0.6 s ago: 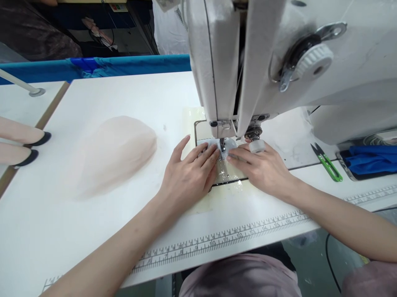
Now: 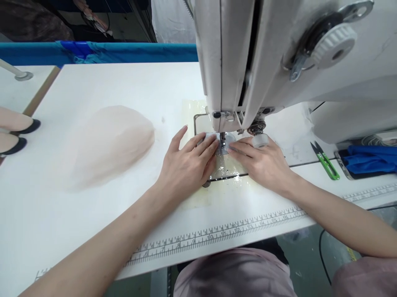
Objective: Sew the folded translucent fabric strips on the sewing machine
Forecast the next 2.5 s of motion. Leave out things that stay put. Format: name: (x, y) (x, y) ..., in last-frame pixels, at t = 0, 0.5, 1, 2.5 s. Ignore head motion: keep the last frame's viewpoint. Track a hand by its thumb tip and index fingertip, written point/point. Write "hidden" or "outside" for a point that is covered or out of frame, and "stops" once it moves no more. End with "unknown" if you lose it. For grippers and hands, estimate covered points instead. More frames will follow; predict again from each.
folded translucent fabric strip: (223, 143) (223, 143) (222, 142) (199, 221)
left hand: (215, 157)/(221, 141) (215, 155)/(220, 139) (214, 155)/(217, 137) outside
right hand: (242, 152)/(231, 151) (242, 150)/(231, 148) (243, 151)/(231, 146) (188, 208)/(179, 216)

